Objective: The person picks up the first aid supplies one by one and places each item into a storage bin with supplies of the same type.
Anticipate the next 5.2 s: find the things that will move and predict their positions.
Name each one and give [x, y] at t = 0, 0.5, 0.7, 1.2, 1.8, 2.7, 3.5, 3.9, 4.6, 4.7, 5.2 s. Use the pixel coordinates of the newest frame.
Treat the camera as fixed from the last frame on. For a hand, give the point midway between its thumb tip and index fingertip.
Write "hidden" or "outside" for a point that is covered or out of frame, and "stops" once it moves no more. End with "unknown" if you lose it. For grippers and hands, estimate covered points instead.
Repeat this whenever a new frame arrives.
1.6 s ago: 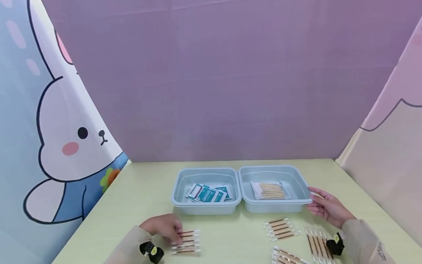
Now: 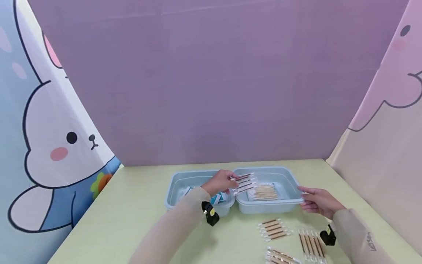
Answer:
clear pack of brown iodine swabs: [245, 183] [250, 179] [253, 178] [259, 178] [259, 178] [259, 192] stops
left hand: [239, 184] [246, 180] [249, 178] [252, 179] [253, 179] [281, 218] [272, 253] [272, 257] [275, 258] stops

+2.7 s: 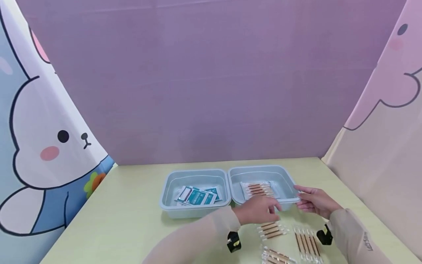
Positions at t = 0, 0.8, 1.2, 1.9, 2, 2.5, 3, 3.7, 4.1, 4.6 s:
clear pack of brown iodine swabs: [278, 257] [278, 257] [278, 257] [276, 254] [277, 254] [275, 256] [279, 255] [265, 209] [255, 187] [256, 176]
left hand: [279, 217] [269, 252] [270, 255] [272, 256] [272, 256] [271, 259] [272, 249] [258, 204] [249, 183] [250, 173]

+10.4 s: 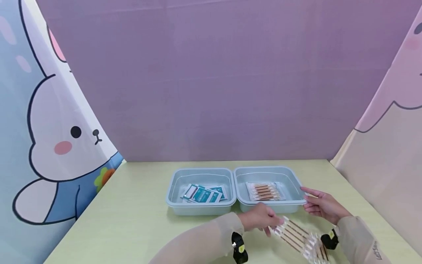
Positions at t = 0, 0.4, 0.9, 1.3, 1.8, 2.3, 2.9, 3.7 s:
clear pack of brown iodine swabs: [294, 236] [285, 204] [267, 181] [263, 175] [262, 172] [260, 174] [259, 181] hidden
left hand: [281, 226] [270, 202] [255, 180] [253, 175] [252, 171] [250, 172] [252, 178] [271, 192]

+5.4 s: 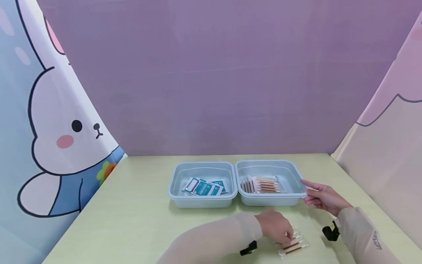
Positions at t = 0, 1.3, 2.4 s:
clear pack of brown iodine swabs: [292, 243] [281, 239] [269, 170]
left hand: [288, 242] [271, 233] [262, 167]

